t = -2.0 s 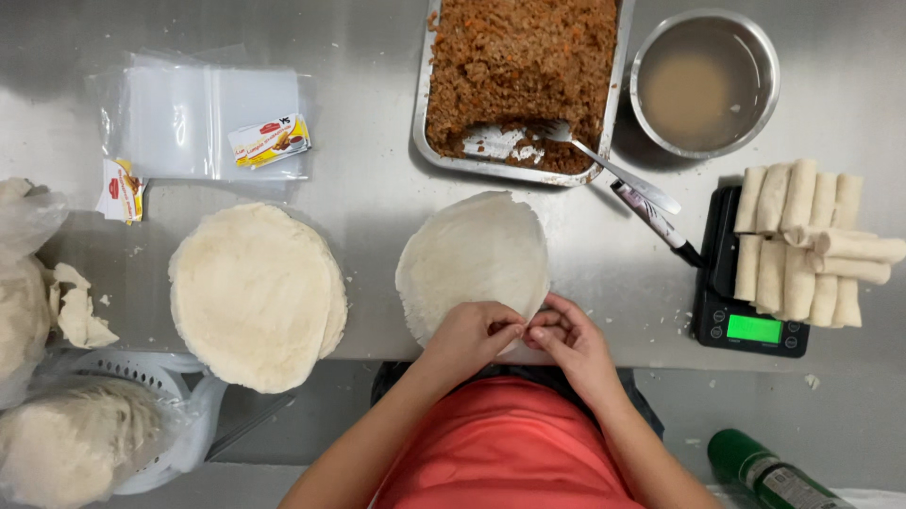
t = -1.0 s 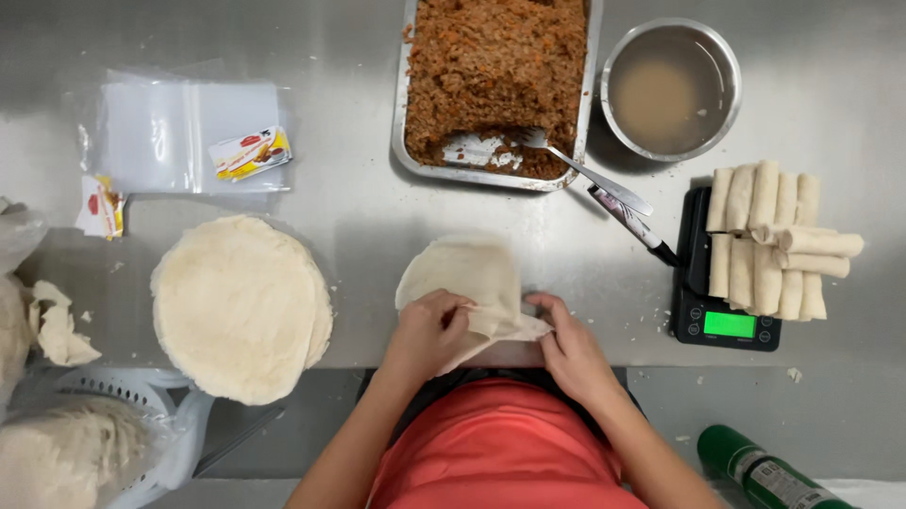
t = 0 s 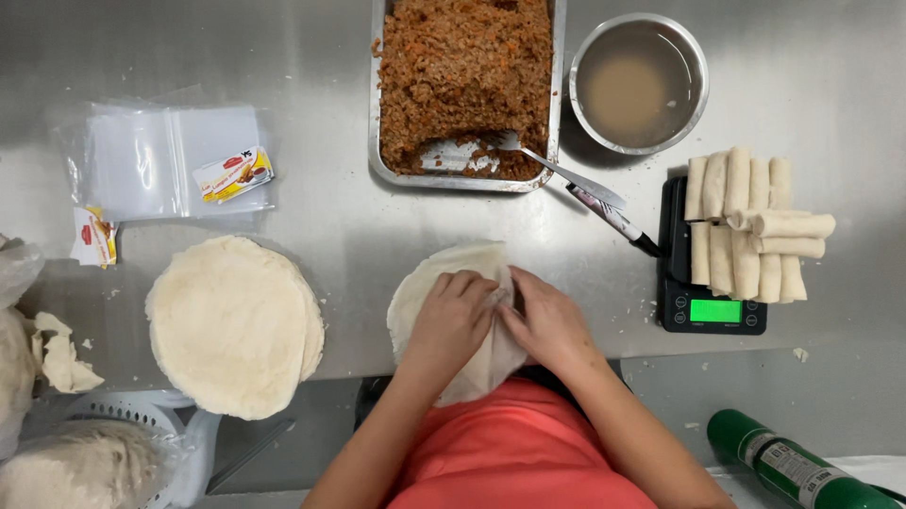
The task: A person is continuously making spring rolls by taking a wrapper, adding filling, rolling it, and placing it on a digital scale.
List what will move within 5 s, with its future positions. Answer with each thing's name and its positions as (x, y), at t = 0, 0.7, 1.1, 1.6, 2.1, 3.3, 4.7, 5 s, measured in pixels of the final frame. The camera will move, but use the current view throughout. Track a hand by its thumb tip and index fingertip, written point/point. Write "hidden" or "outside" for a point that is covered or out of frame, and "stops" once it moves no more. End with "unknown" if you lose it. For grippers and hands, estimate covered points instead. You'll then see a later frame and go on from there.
thin round wrapper made into a spring roll: (484, 346) (484, 339) (484, 334) (482, 340) (477, 324) (507, 296) (460, 274) (451, 273)
thin round wrapper made into a spring roll: (439, 290) (441, 294) (437, 292) (446, 290) (469, 294) (247, 329) stops
metal fork: (555, 168) (555, 168) (555, 168) (555, 168) (555, 168) (555, 168) (506, 195) (491, 296)
left hand: (479, 303)/(489, 297) (469, 283)/(467, 276) (466, 281)/(478, 255) (476, 296)/(497, 256) (475, 286)/(484, 252) (464, 301)/(466, 297) (419, 261)/(416, 251) (452, 340)/(446, 326)
right hand: (509, 302)/(507, 277) (519, 296)/(506, 284) (510, 287)/(497, 252) (504, 283)/(496, 256) (494, 267)/(497, 241) (628, 290)/(580, 255) (562, 219)/(531, 204) (531, 312)/(509, 294)

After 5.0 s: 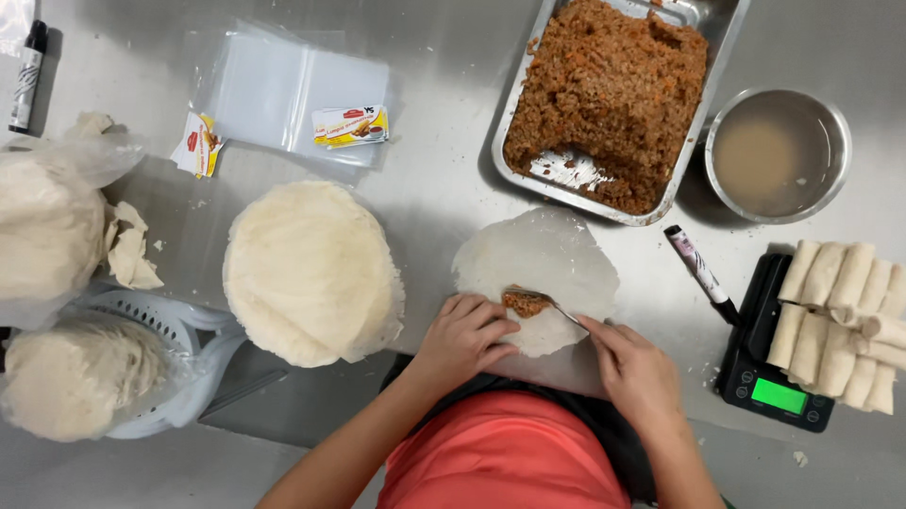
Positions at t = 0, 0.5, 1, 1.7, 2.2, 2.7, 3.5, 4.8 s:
thin round wrapper made into a spring roll: (535, 280) (536, 278) (534, 272) (527, 278) (530, 276) (553, 278) (535, 274) (546, 317)
metal fork: (563, 314) (574, 293) (675, 228) stops
left hand: (517, 345)/(515, 329) (515, 333)/(511, 327) (528, 266)/(528, 259) (526, 331)/(526, 317) (470, 307)/(479, 294) (539, 320)/(561, 312) (519, 315)/(539, 304) (538, 343)/(531, 330)
right hand: (601, 342)/(581, 317) (608, 326)/(589, 302) (565, 281)/(555, 267) (539, 332)/(530, 316) (500, 310)/(495, 300) (592, 325)/(597, 318) (712, 247)/(751, 193) (540, 356)/(541, 338)

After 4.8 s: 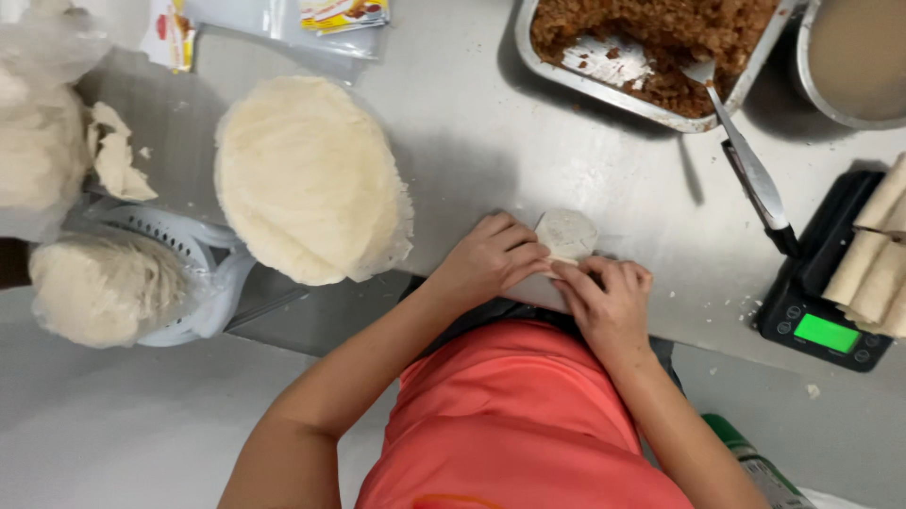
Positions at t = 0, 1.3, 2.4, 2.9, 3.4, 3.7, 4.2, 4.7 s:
thin round wrapper made into a spring roll: (565, 246) (557, 279) outside stops
thin round wrapper made into a spring roll: (317, 184) (317, 184) (317, 184) (586, 199) (564, 216) (549, 230) stops
metal fork: (729, 130) (729, 130) (729, 130) (671, 77) (702, 119) (584, 266) (580, 271) outside
left hand: (554, 271)/(546, 257) (537, 292)/(553, 270) (483, 211)/(480, 174) (558, 139)/(537, 111) (580, 285)/(550, 284) (515, 303)/(514, 283) (511, 289)/(514, 286) (522, 286)/(519, 283)
right hand: (556, 286)/(558, 267) (577, 300)/(571, 272) (868, 263)/(882, 238) (726, 134)/(692, 75) (751, 158)/(715, 123) (636, 302)/(606, 283) (622, 306)/(594, 281) (758, 67)/(741, 40)

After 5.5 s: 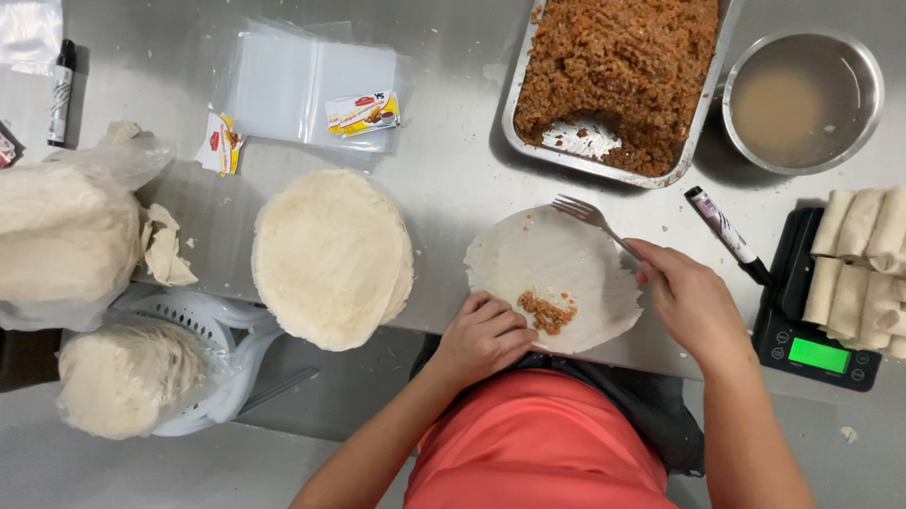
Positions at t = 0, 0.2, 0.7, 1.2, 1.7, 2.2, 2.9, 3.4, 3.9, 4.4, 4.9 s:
thin round wrapper made into a spring roll: (553, 279) (548, 276) (553, 275) (550, 272) (547, 250) (544, 265) (581, 263) (573, 256) (563, 259) (561, 269) (572, 292)
metal fork: (612, 233) (588, 312) (621, 208) (634, 292) (695, 180) stops
left hand: (538, 337)/(534, 336) (535, 334)/(531, 335) (537, 337)/(528, 335) (532, 326)/(526, 322) (555, 280)/(552, 260) (513, 292)/(510, 284) (546, 302)/(558, 292) (548, 291)/(572, 260) (557, 313)/(568, 291) (550, 309)/(569, 305) (563, 336)/(574, 330)
right hand: (652, 278)/(627, 253) (638, 335)/(608, 314) (661, 259)/(637, 222) (700, 340)/(664, 311) (565, 287)/(558, 262) (569, 301)/(564, 291) (556, 298)/(562, 248) (590, 307)/(582, 298) (614, 264)/(617, 215) (802, 250)/(747, 195) (574, 315)/(561, 255)

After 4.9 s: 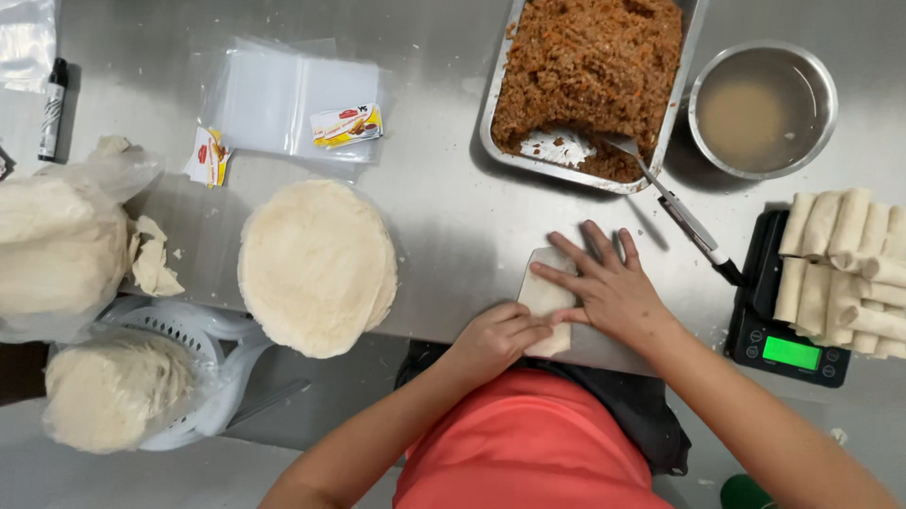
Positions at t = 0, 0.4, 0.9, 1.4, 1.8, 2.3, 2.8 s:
thin round wrapper made into a spring roll: (549, 300) (548, 298) (547, 288) (547, 281) (554, 269) (558, 261) (553, 288)
left hand: (540, 343)/(552, 336) (539, 331)/(533, 327) (539, 319)/(534, 308) (540, 301)/(540, 289) (542, 279)/(547, 275) (544, 261)/(545, 251) (553, 299)/(553, 278)
right hand: (552, 322)/(538, 264) (559, 342)/(555, 330) (552, 319)/(549, 308) (553, 307)/(551, 291) (567, 292)/(561, 281) (577, 265)/(574, 253) (562, 298)/(558, 275)

